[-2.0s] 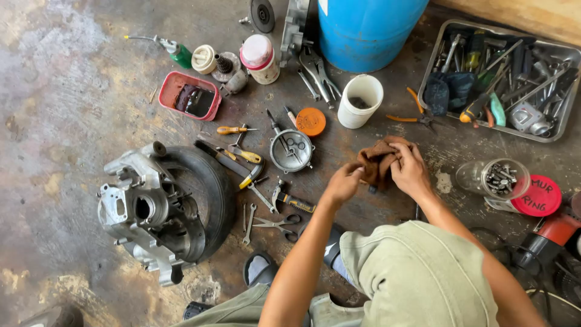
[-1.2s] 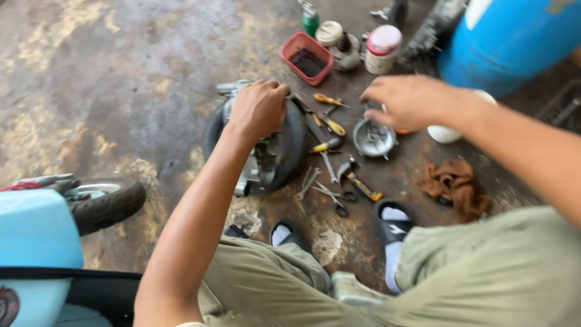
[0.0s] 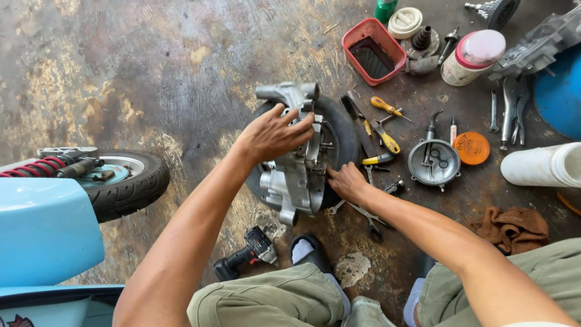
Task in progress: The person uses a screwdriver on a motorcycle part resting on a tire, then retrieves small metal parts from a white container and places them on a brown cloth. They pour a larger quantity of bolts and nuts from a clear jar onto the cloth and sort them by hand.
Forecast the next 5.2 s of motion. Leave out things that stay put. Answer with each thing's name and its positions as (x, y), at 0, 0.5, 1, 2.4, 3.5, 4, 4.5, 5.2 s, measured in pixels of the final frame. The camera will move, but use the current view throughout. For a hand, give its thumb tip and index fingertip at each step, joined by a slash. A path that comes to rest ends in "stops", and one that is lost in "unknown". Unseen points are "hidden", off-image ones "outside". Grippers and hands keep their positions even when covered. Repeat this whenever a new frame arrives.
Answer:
grey metal engine crankcase: (292, 153) (298, 161) (293, 174) (302, 144) (296, 143) (294, 145) (292, 151) (281, 166)
left hand: (295, 131)/(309, 126) (282, 130)/(290, 120) (278, 149)/(290, 125) (271, 141)/(271, 131) (274, 174)/(266, 166) (282, 173)/(264, 159) (290, 183)/(261, 168) (362, 212)/(357, 193)
right hand: (335, 181)/(334, 179) (351, 151)/(335, 148) (323, 195)/(336, 165) (331, 160)/(343, 127) (332, 139)/(322, 105) (335, 138)/(329, 104) (346, 155)/(341, 127) (403, 201)/(399, 178)

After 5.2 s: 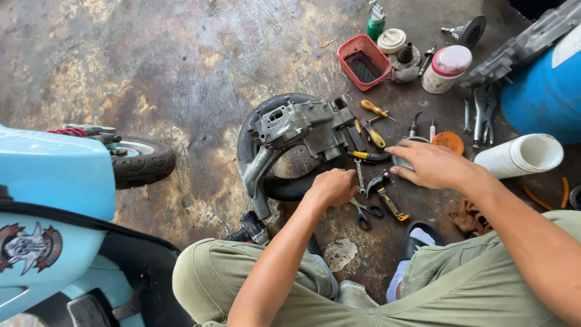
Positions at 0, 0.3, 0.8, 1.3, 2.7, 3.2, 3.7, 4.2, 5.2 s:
grey metal engine crankcase: (295, 132) (295, 132) (295, 132) (308, 123) (291, 128) (287, 129) (287, 127) (287, 127) (294, 129)
yellow screwdriver with blue end cap: (374, 108) (374, 108) (374, 108) (374, 108) (330, 117) (311, 124) (324, 122) (317, 133) (354, 109)
left hand: (356, 190)/(351, 175) (342, 159)/(339, 148) (327, 147)/(324, 136) (290, 134)/(281, 108) (280, 124)/(277, 123) (279, 123)/(278, 123) (280, 122)/(279, 123) (280, 122)/(279, 123) (284, 125)/(281, 127)
right hand: (393, 169)/(390, 153) (409, 147)/(404, 131) (403, 141)/(400, 127) (399, 125)/(399, 117) (301, 123)/(307, 118) (284, 125)/(294, 122) (294, 124)/(302, 122) (289, 126)/(298, 127) (324, 106)/(332, 107)

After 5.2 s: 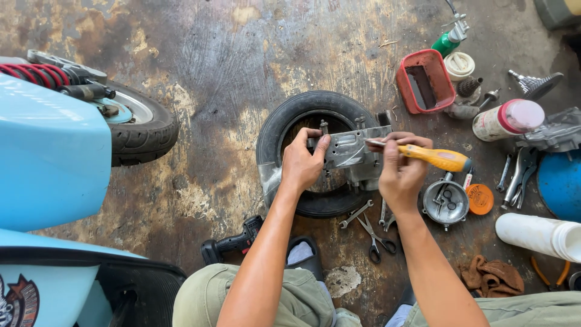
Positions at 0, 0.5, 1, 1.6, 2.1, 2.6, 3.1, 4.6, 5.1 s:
yellow screwdriver with blue end cap: (430, 156) (409, 153) (418, 120) (380, 127) (413, 134) (403, 146) (411, 153) (406, 245) (406, 245)
white plastic container: (540, 235) (540, 235) (540, 235) (540, 235) (540, 235) (540, 235) (540, 235) (580, 253) (558, 247)
left hand: (329, 138)/(322, 136) (326, 141)/(320, 138) (328, 141)/(321, 138) (328, 140)/(322, 138) (328, 139)/(321, 136) (328, 138)/(321, 136) (328, 137)/(321, 134) (467, 231)/(468, 219) (459, 238)/(457, 225)
right hand: (394, 140)/(402, 143) (374, 139)/(386, 141) (378, 125)/(379, 128) (360, 133)/(368, 134) (375, 127)/(380, 128) (368, 135)/(376, 136) (373, 137)/(379, 137) (539, 246)/outside (516, 248)/(528, 250)

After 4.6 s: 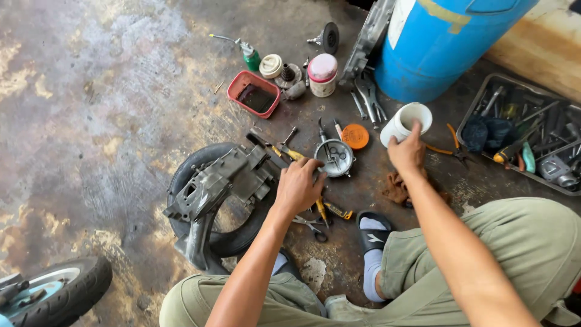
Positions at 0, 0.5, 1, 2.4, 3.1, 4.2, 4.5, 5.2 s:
white plastic container: (406, 125) (397, 132) (391, 136) (323, 176) (324, 183) stops
left hand: (325, 175)/(321, 166) (331, 182)/(326, 174) (332, 181)/(327, 173) (278, 142)/(313, 142) (279, 147)/(312, 143) stops
right hand: (393, 139)/(413, 121) (389, 150)/(395, 145) (382, 156)/(388, 153) (346, 220)/(346, 215) (344, 230)/(345, 227) (355, 234)/(346, 226) (355, 236)/(346, 231) (351, 238)/(343, 234)

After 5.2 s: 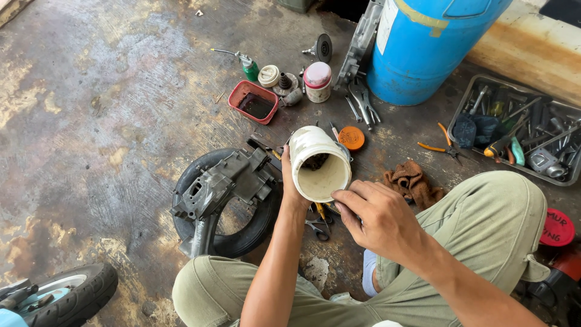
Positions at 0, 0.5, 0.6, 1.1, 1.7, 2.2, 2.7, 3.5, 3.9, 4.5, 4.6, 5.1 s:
white plastic container: (319, 163) (319, 164) (319, 164) (319, 164) (321, 166) (321, 166) (336, 172) (344, 177) (331, 177) (326, 168) stops
left hand: (279, 143)/(306, 143) (281, 142)/(306, 143) (280, 142)/(306, 143) (282, 145)/(304, 145) (283, 145)/(305, 145) (285, 150)/(307, 154) (297, 159)/(310, 164) (307, 164)/(313, 172) (294, 163)/(305, 166) (291, 147)/(311, 148) stops
right hand: (340, 201)/(333, 199) (341, 204)/(334, 201) (341, 204)/(335, 200) (341, 205)/(335, 202) (340, 206)/(335, 204) (331, 187)/(336, 190) (319, 171)/(303, 162) (322, 181)/(315, 174) (320, 180)/(317, 180) (339, 205)/(327, 191) (338, 206)/(326, 191) (340, 209)/(329, 195)

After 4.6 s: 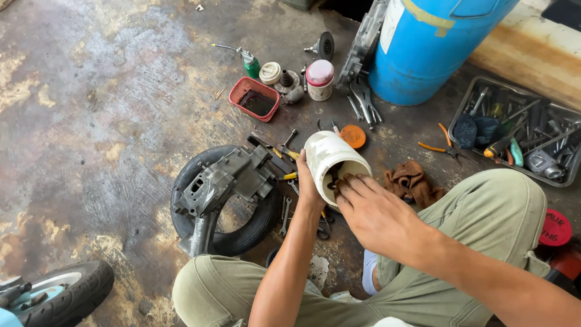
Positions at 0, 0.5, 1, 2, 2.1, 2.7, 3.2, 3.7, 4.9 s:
white plastic container: (335, 166) (335, 166) (336, 166) (335, 167) (335, 167) (370, 162) (403, 136) (404, 143) (404, 143)
left hand: (300, 144)/(321, 144) (301, 147)/(319, 148) (300, 151)/(321, 145) (300, 152)/(321, 146) (299, 152)/(320, 147) (333, 169)/(329, 180) (341, 167)/(341, 164) (345, 146)/(363, 155) (442, 175)/(434, 165)
right hand: (352, 208)/(339, 191) (354, 211)/(342, 195) (369, 230)/(352, 203) (362, 225)/(348, 202) (361, 224)/(348, 201) (370, 174)/(374, 169) (399, 147)/(398, 145) (378, 169)/(374, 155) outside

